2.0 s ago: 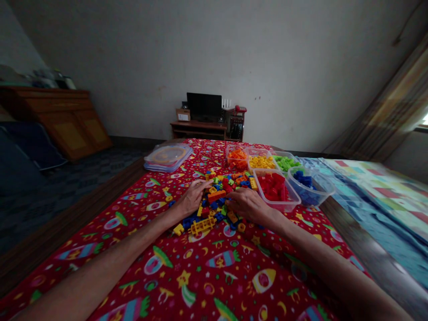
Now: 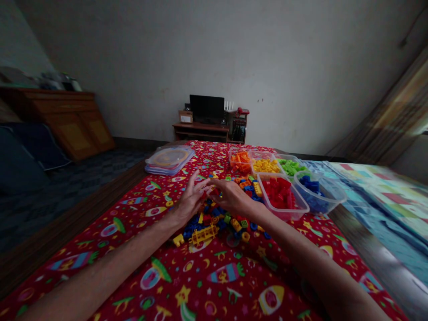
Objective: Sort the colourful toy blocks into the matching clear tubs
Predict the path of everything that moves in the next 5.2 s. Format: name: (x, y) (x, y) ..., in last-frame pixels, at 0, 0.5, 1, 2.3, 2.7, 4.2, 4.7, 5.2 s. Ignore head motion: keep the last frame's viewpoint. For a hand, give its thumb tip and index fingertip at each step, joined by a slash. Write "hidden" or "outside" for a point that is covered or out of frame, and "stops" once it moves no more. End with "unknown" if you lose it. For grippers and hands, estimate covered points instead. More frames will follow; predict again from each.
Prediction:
long yellow ladder-shaped block: (205, 234) (205, 234) (205, 234) (205, 234) (205, 234) (205, 234) (197, 218) (212, 195)
left hand: (205, 187)/(197, 170) (205, 191)/(211, 177) (213, 206)/(219, 197) (215, 198)/(215, 199) (215, 203)/(215, 198) (192, 186)/(194, 185) (186, 179)/(194, 182) (208, 200)/(211, 188)
right hand: (212, 197)/(205, 188) (247, 174)/(244, 174) (269, 169)/(267, 168) (220, 198)/(217, 194) (228, 189)/(226, 191) (263, 171)/(262, 173) (183, 252)/(178, 246) (225, 195)/(221, 193)

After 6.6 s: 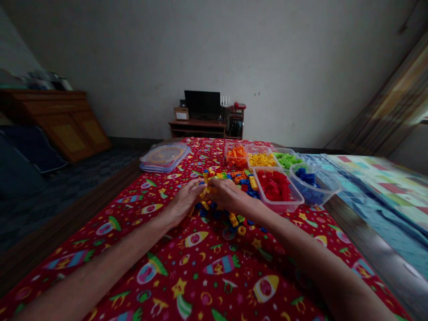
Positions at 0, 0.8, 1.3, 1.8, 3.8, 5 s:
left hand: (208, 184)/(207, 181) (191, 186)/(192, 179) (193, 188)/(193, 183) (192, 192)/(199, 188) stops
right hand: (210, 197)/(207, 192) (253, 151)/(255, 155) (237, 164)/(236, 168) (229, 201)/(228, 193) unknown

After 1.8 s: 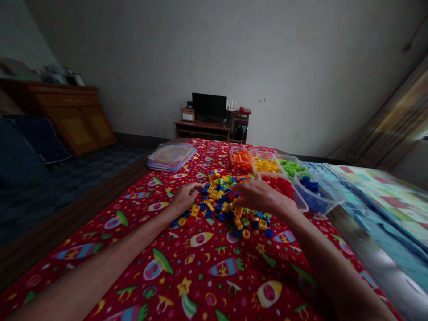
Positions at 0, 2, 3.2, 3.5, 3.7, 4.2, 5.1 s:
left hand: (198, 193)/(204, 189) (198, 193)/(206, 189) (200, 192)/(206, 188) (211, 200)/(212, 198) (212, 203)/(212, 198) (211, 200)/(212, 196) (217, 199)/(217, 197)

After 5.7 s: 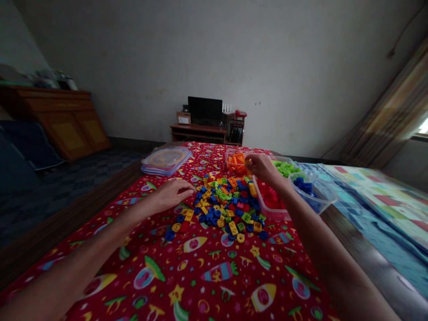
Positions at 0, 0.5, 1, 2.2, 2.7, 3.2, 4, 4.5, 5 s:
handful of yellow blocks: hidden hidden hidden (209, 195) (206, 195) (206, 196) (238, 165) (251, 158) hidden
left hand: (195, 192)/(195, 196) (188, 219)/(195, 210) (189, 209)/(191, 209) (200, 208)/(207, 200) (207, 198)/(206, 189) (207, 195)/(203, 184) (200, 186)/(204, 185) (190, 188)/(196, 187) (182, 180)/(188, 180)
right hand: (249, 164)/(245, 166) (226, 184)/(224, 189) (212, 201)/(208, 203) (215, 196)/(207, 193) (212, 199)/(203, 192) (200, 208)/(198, 197) (238, 171)/(234, 164) (251, 161)/(248, 158) (174, 270)/(166, 253)

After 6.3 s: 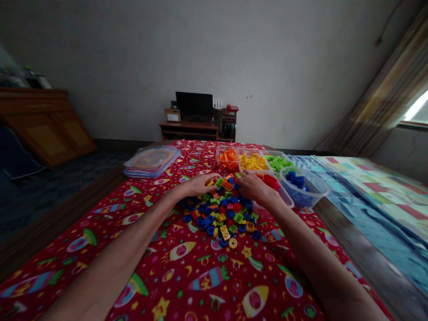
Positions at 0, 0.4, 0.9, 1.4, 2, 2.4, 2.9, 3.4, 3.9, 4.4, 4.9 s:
handful of orange blocks: hidden hidden hidden hidden hidden hidden hidden (222, 193) (217, 192) (213, 191) (221, 183)
left hand: (218, 188)/(221, 181) (204, 185)/(203, 188) (205, 186)/(212, 185) stops
right hand: (243, 186)/(238, 188) (246, 183)/(236, 181) (244, 189)/(239, 189) (247, 180)/(241, 180) (247, 197)/(240, 194) (249, 196)/(244, 197) (245, 185)/(242, 182) (225, 171)/(222, 170) (217, 194)/(213, 191) (217, 195)/(212, 194) (221, 179)/(214, 182)

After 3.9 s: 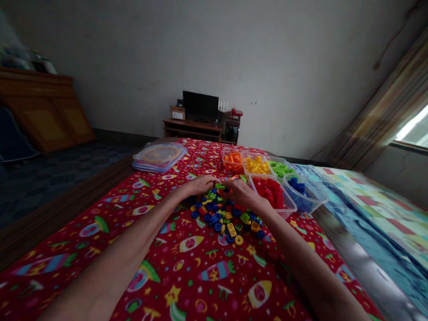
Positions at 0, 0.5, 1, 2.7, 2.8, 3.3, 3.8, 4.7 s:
handful of orange blocks: (223, 191) (218, 190) (228, 183) (231, 158) hidden hidden hidden hidden
left hand: (211, 184)/(220, 185) (213, 184)/(219, 187) (212, 183)/(219, 187) (197, 178)/(202, 181) stops
right hand: (224, 193)/(220, 189) (224, 194)/(219, 193) (230, 179)/(223, 181) (225, 153)/(226, 151) (227, 153)/(228, 150) (235, 154)/(226, 152) (236, 164)/(233, 167) (234, 157)/(230, 155)

